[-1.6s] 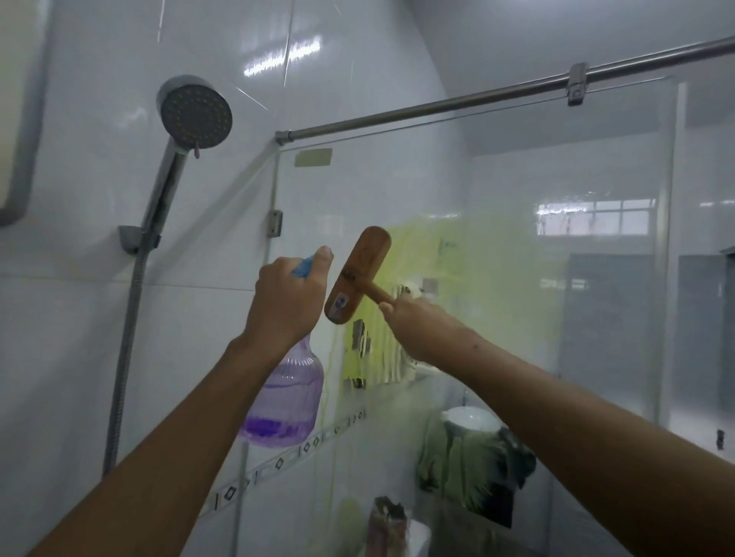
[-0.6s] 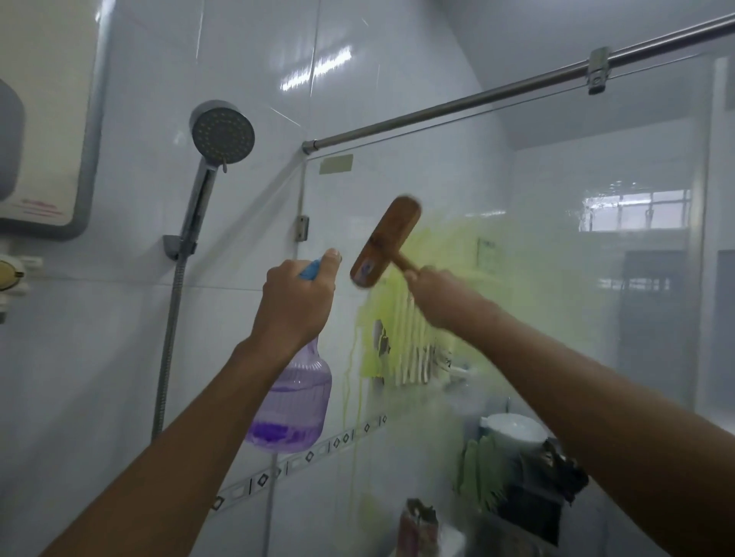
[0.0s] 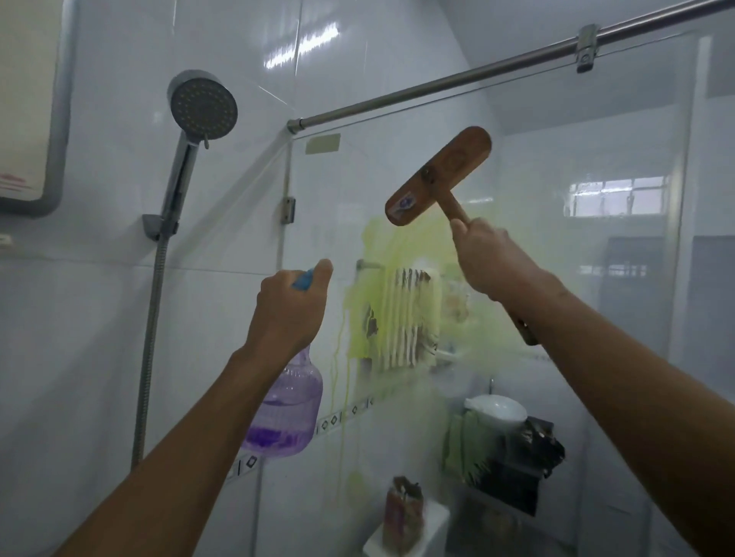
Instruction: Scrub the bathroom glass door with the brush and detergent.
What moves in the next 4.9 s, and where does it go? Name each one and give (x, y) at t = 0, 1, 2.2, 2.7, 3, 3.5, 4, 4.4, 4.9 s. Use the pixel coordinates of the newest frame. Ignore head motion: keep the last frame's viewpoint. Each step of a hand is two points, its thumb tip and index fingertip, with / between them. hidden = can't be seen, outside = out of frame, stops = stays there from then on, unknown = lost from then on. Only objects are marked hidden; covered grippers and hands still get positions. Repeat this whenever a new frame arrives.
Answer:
wooden T-shaped scrub brush: (444, 199) (363, 246) (366, 232) (473, 190) (491, 196) (417, 270) (445, 248) (416, 259) (407, 258)
purple spray bottle with blue trigger: (287, 393) (261, 346) (269, 339) (301, 332) (329, 328) (334, 330) (314, 348) (286, 381) (267, 406)
left hand: (330, 256)/(310, 300) (293, 223)/(297, 264) (298, 226)/(305, 264) (327, 214)/(338, 262) (348, 221)/(359, 258) (355, 217)/(365, 258) (331, 231)/(337, 273) (317, 272)/(320, 307) (314, 297)/(312, 334)
right hand: (454, 220)/(464, 242) (382, 254)/(398, 263) (379, 248)/(400, 267) (477, 218)/(482, 250) (497, 227)/(493, 261) (425, 300)/(437, 320) (448, 278)/(462, 300) (427, 288)/(447, 305) (420, 284)/(445, 302)

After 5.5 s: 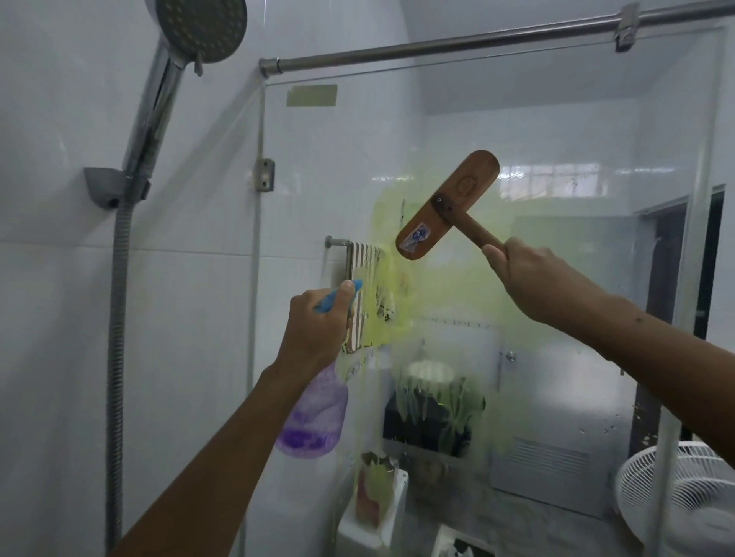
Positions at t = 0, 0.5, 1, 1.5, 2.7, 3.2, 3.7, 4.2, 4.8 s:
wooden T-shaped scrub brush: (462, 221) (386, 377) (377, 315) (367, 327) (386, 299) (491, 259) (595, 282) (541, 307) (497, 395)
purple spray bottle with blue trigger: (317, 403) (301, 406) (271, 402) (285, 403) (285, 426) (303, 434) (425, 433) (441, 443) (398, 556)
left hand: (343, 278)/(346, 318) (310, 279)/(320, 313) (289, 271)/(298, 307) (303, 267)/(311, 306) (307, 288)/(313, 330) (332, 299)/(332, 342) (460, 306)/(456, 343) (471, 311)/(462, 348) (410, 409)/(410, 444)
right hand: (488, 247)/(505, 269) (413, 394)/(427, 389) (405, 327)/(427, 333) (392, 342)/(411, 348) (405, 323)/(419, 336) (490, 303)/(478, 323) (602, 291)/(570, 318) (540, 325)/(521, 347) (494, 421)/(477, 432)

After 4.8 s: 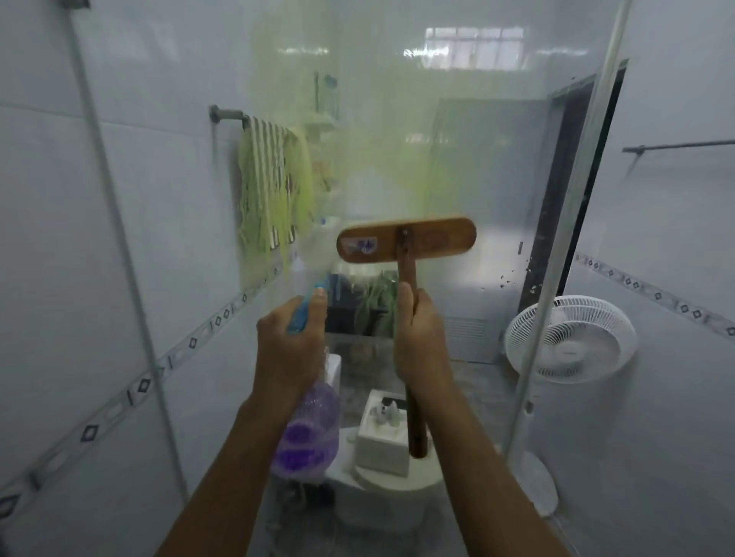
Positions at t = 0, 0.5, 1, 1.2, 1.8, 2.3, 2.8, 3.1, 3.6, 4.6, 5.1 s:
wooden T-shaped scrub brush: (407, 263) (390, 248) (396, 255) (397, 327) (436, 240) (363, 369) (314, 375) (297, 339) (296, 371) (408, 23) outside
purple spray bottle with blue trigger: (310, 420) (295, 451) (288, 450) (294, 448) (322, 406) (296, 427) (229, 495) (213, 504) (209, 494) (226, 271) (289, 231)
left hand: (316, 287)/(320, 322) (305, 323)/(313, 351) (299, 321)/(304, 352) (304, 317)/(310, 353) (348, 287)/(348, 323) (298, 313)/(307, 341) (237, 362)/(245, 398) (227, 372)/(237, 405) (217, 364)/(229, 398) (268, 95)/(263, 163) (340, 46)/(331, 123)
right hand: (402, 288)/(388, 302) (386, 269)/(371, 289) (391, 278)/(374, 299) (391, 349)/(376, 368) (435, 256)/(420, 285) (362, 393)/(352, 409) (313, 396)/(310, 408) (293, 360)/(289, 371) (292, 392)/(287, 402) (408, 34)/(390, 86) (445, 1)/(428, 68)

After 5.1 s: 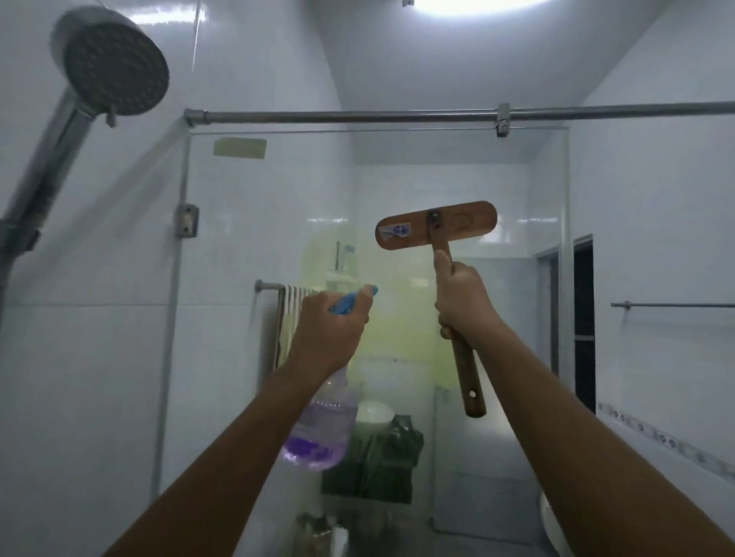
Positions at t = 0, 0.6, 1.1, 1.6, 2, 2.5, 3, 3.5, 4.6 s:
wooden T-shaped scrub brush: (440, 243) (461, 332) (461, 379) (447, 415) (420, 295) (398, 267) (371, 303) (410, 280) (399, 230)
purple spray bottle with blue trigger: (324, 413) (356, 435) (370, 470) (355, 472) (323, 434) (295, 423) (265, 460) (254, 458) (274, 379)
left hand: (371, 282)/(361, 324) (404, 299)/(388, 341) (406, 321)/(390, 363) (372, 328)/(376, 371) (344, 300)/(346, 335) (322, 288)/(324, 324) (301, 321)/(297, 358) (286, 318)/(289, 356) (299, 256)/(306, 294)
right hand: (441, 249)/(432, 283) (461, 340)/(446, 365) (463, 395)/(453, 416) (451, 436)/(443, 450) (421, 305)/(416, 331) (397, 273)/(397, 301) (370, 311)/(373, 335) (407, 289)/(405, 319) (402, 232)/(392, 261)

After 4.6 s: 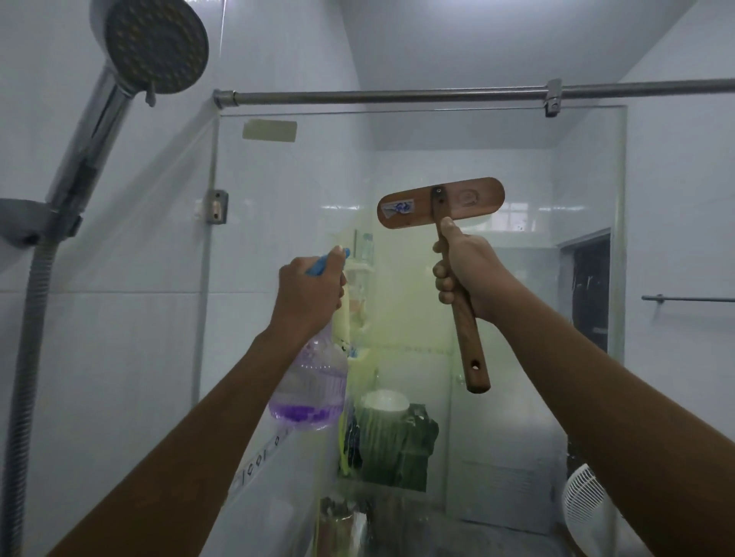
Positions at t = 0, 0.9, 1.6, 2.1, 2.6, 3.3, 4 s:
wooden T-shaped scrub brush: (442, 217) (377, 242) (355, 352) (345, 323) (323, 303) (321, 407) (359, 271)
purple spray bottle with blue trigger: (312, 371) (273, 362) (244, 434) (244, 466) (209, 478) (228, 476) (216, 485)
left hand: (338, 244)/(343, 284) (303, 237)/(309, 277) (285, 292)/(288, 333) (280, 321)/(280, 366) (248, 329)/(254, 367) (265, 329)/(271, 368) (260, 336)/(259, 378)
right hand: (446, 219)/(434, 250) (376, 240)/(367, 274) (354, 362)/(349, 391) (342, 324)/(340, 358) (322, 310)/(326, 338) (326, 415)/(352, 432) (370, 281)/(376, 291)

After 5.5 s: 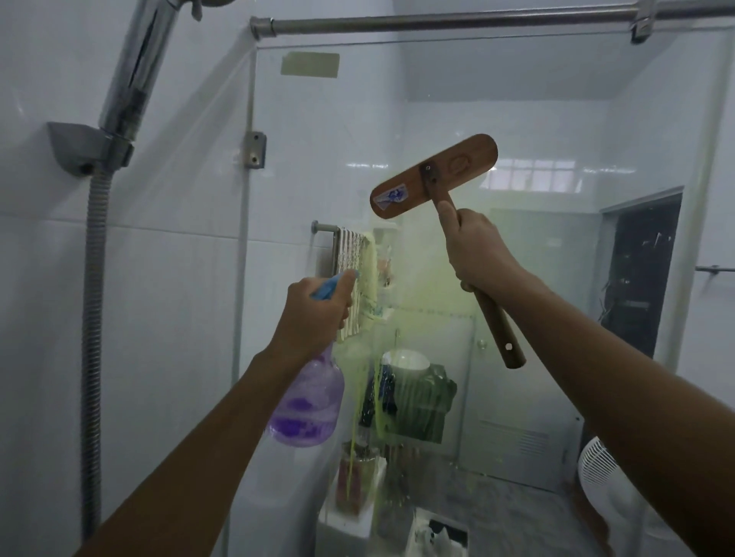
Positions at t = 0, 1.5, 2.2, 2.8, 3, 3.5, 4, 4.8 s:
wooden T-shaped scrub brush: (440, 196) (394, 458) (408, 347) (361, 531) (376, 404) (378, 488) (372, 536) (361, 406)
purple spray bottle with blue trigger: (311, 389) (302, 480) outside outside outside outside outside outside
left hand: (353, 270)/(347, 306) (332, 343)/(334, 382) (335, 428)/(329, 473) (293, 452)/(294, 488) (294, 450)/(291, 485) (317, 456)/(317, 491) (309, 457)/(309, 492) (300, 452)/(301, 484)
right hand: (443, 201)/(443, 238) (394, 475)/(383, 493) (407, 358)/(401, 388) (356, 549)/outside (370, 416)/(357, 442) (377, 502)/(361, 520) (368, 554)/outside (356, 421)/(343, 449)

